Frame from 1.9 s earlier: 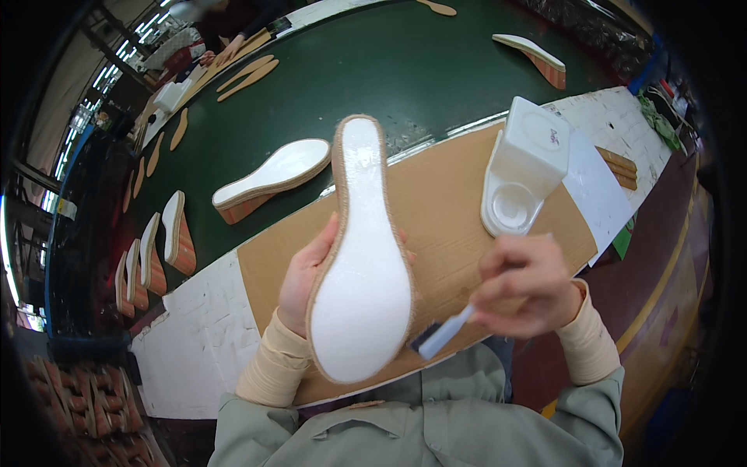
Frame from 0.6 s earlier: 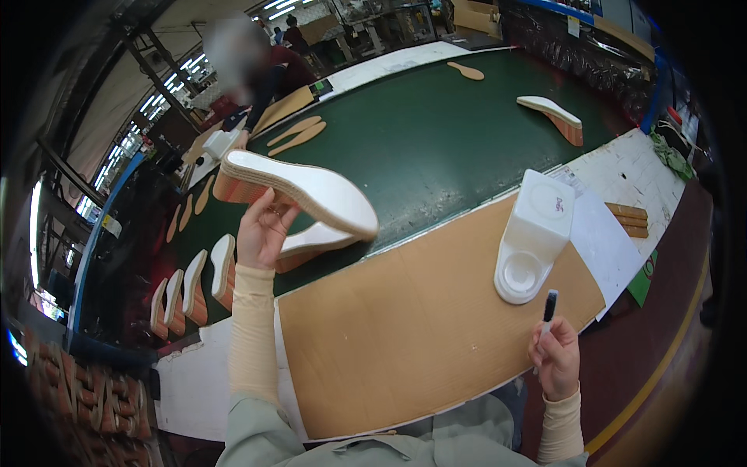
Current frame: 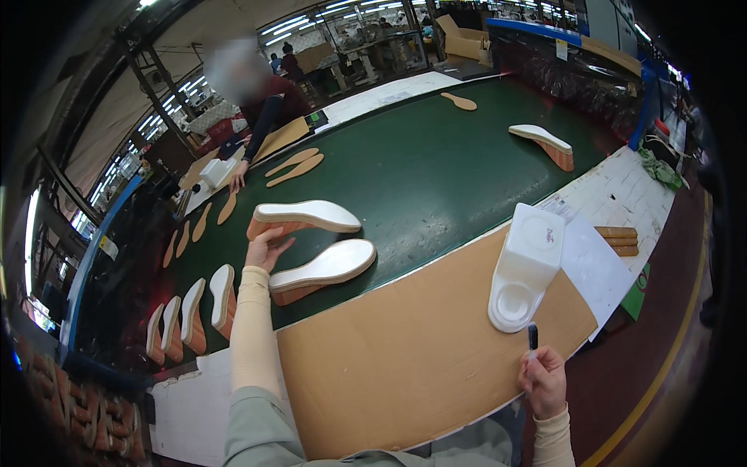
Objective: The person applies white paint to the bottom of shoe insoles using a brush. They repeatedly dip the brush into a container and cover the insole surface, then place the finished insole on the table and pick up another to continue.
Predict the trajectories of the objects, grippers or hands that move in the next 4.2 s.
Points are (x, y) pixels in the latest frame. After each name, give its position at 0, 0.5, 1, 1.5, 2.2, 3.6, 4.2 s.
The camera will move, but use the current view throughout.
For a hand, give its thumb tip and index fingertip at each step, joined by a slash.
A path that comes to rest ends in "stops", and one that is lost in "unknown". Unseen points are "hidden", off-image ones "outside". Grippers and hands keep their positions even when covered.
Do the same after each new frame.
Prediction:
light blue brush with dark bristles: (533, 346) (533, 345) (534, 345) (592, 289) (575, 290) (604, 292) (591, 294)
wedge sole with white top: (301, 218) (313, 231) (348, 212) stops
wedge sole with white top: (223, 299) (223, 299) (223, 299) (223, 299) (215, 299) (341, 288) (356, 253)
left hand: (279, 230)/(277, 220) (289, 263)/(280, 252) (259, 272)/(249, 250) (263, 354)/(263, 360) (200, 299)/(198, 304) (329, 329)/(339, 292) (360, 306)/(368, 272)
right hand: (530, 361)/(530, 361) (529, 361)/(530, 361) (526, 364)/(527, 358) (585, 288)/(574, 293) (567, 308)/(563, 294) (576, 311)/(593, 325) (581, 306)/(588, 316)

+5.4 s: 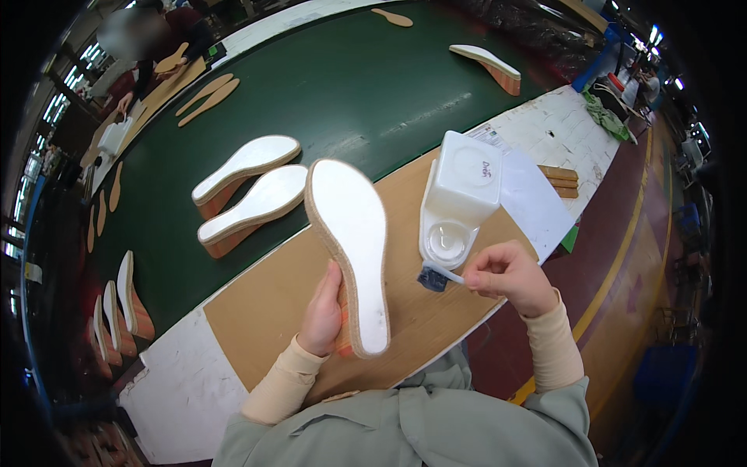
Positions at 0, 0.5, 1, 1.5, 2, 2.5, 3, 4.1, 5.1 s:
light blue brush with dark bristles: (453, 278) (412, 282) (414, 243) (373, 355) (391, 320) (392, 372) (419, 299) (465, 255) (397, 305)
wedge sole with white top: (353, 251) (361, 251) (370, 247) (345, 237) (338, 233) (360, 245) (381, 267) (300, 281) (331, 278)
left hand: (321, 259)/(366, 261) (320, 263)/(379, 270) (329, 271)/(383, 263) (304, 261)/(369, 256) (294, 244)/(357, 240) (320, 243)/(375, 249) (334, 266)/(377, 267) (315, 283)/(298, 234) (281, 288)/(338, 258)
right hand: (464, 279)/(469, 285) (427, 290)/(444, 276) (438, 265)/(451, 247) (404, 351)/(411, 336) (408, 334)/(422, 322) (413, 365)/(421, 353) (438, 295)/(453, 288) (472, 262)/(482, 259) (408, 318)/(413, 309)

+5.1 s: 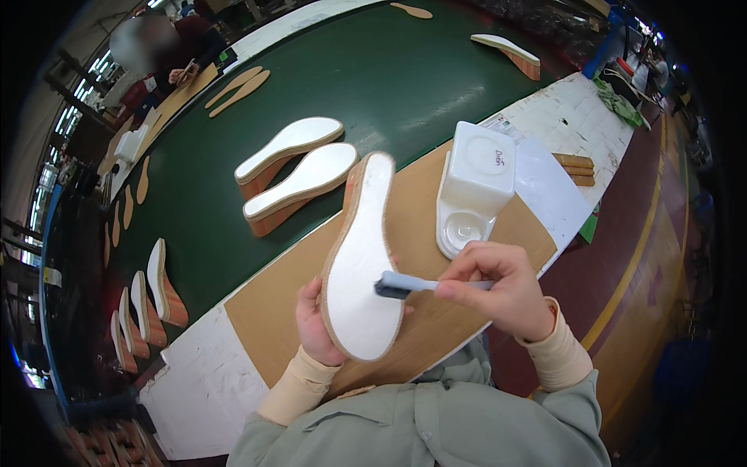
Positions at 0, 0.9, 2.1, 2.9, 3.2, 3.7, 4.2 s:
light blue brush with dark bristles: (427, 285) (365, 305) (400, 372) (441, 313) (443, 347) (449, 264) (448, 330)
wedge sole with white top: (363, 260) (370, 237) (356, 262) (388, 290) (380, 301) (370, 312) (290, 279)
left hand: (312, 273)/(367, 244) (311, 274)/(377, 224) (309, 238)/(384, 219) (320, 252)/(393, 247) (318, 264)/(393, 257) (298, 277)/(384, 274) (231, 282)/(305, 255)
right hand: (439, 297)/(443, 288) (407, 302)/(417, 288) (420, 354)/(426, 345) (460, 317)/(469, 301) (466, 321)/(478, 307) (473, 278)/(485, 268) (467, 323)/(474, 310)

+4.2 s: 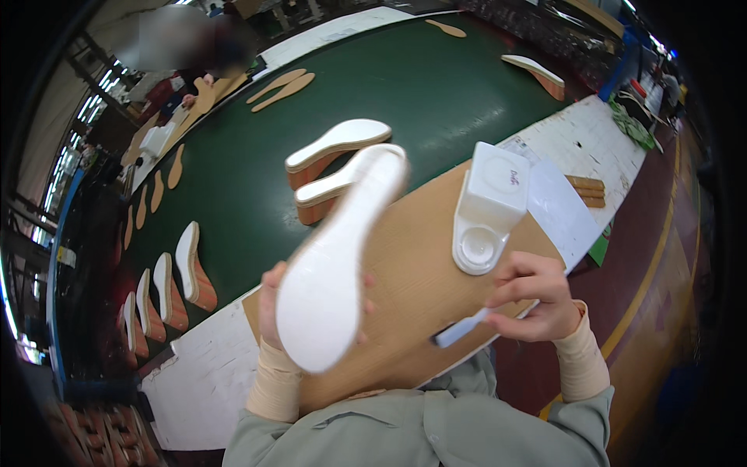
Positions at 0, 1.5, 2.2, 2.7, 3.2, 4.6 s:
light blue brush with dark bristles: (473, 322) (518, 266) (494, 250) (442, 273) (444, 304) (425, 368)
wedge sole with white top: (336, 262) (298, 196) stops
wedge sole with white top: (194, 267) (199, 261) (328, 249) (404, 263) (382, 242) (410, 258)
left hand: (271, 266)/(345, 246) (190, 261)/(194, 264) (282, 254)/(336, 245) (353, 262)/(410, 273) (328, 252)/(393, 249) (360, 234)/(416, 245)
right hand: (490, 317)/(497, 304) (523, 272)/(530, 272) (503, 257)/(510, 257) (457, 280)/(466, 269) (461, 313)/(473, 299) (452, 342)/(457, 340)

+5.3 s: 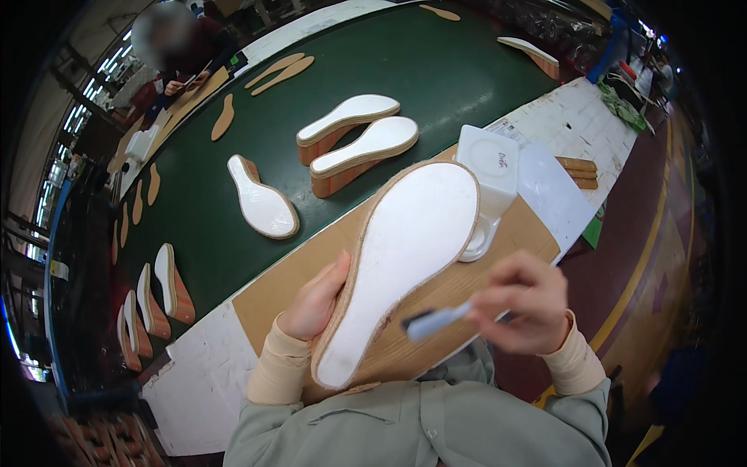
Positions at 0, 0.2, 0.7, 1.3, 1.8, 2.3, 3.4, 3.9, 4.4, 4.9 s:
light blue brush with dark bristles: (449, 316) (456, 294) (505, 233) (486, 235) (430, 273) (405, 332) (398, 282) (402, 328) (427, 347) (460, 279)
wedge sole with white top: (394, 269) (396, 268) (316, 232) (343, 274) (371, 259) (359, 224) (366, 215) (376, 229) (387, 248) (401, 270)
left hand: (337, 246)/(387, 251) (333, 247)/(383, 254) (359, 250)/(344, 222) (276, 275)/(349, 250) (328, 279)/(382, 243) (297, 233)/(366, 193) (302, 226)/(379, 180) (327, 215)/(397, 191) (349, 230)/(414, 220) (355, 250)/(413, 249)
right hand: (473, 298)/(483, 289) (477, 291)/(485, 279) (514, 242)/(522, 239) (497, 240)/(505, 240) (444, 280)/(450, 275) (427, 327)/(434, 321) (429, 302)/(435, 283) (434, 318)/(438, 310) (454, 327)/(459, 321) (479, 289)/(487, 275)

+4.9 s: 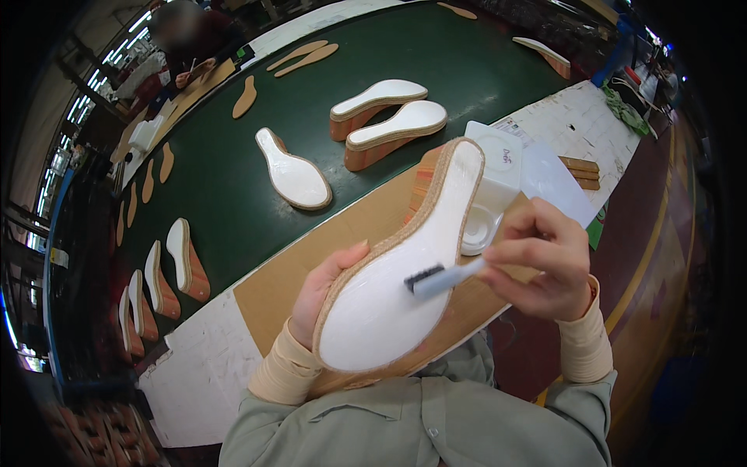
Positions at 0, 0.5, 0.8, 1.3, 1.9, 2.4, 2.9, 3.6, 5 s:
light blue brush with dark bristles: (458, 274) (459, 309) (471, 259) (471, 314) (511, 271) (513, 261) (509, 237) (479, 270) (419, 237)
wedge sole with white top: (399, 264) (398, 275) (396, 275) (335, 244) (215, 197) (243, 202) stops
wedge sole with white top: (186, 260) (186, 260) (186, 260) (186, 260) (186, 260) (186, 260) (187, 253) (343, 228) (372, 223)
left hand: (353, 242)/(412, 244) (331, 257)/(389, 258) (325, 261)/(392, 262) (279, 243)/(347, 229) (219, 206)/(239, 187) (195, 217)/(202, 212) (182, 239)/(189, 242) (291, 227)/(347, 220) (318, 236)/(392, 220)
right hand: (476, 285)/(484, 271) (489, 290)/(496, 278) (498, 263)/(508, 252) (492, 302)/(497, 288) (510, 278)/(519, 272) (516, 265)/(523, 264) (516, 245)/(522, 241) (489, 264)/(495, 263) (439, 258)/(453, 245)

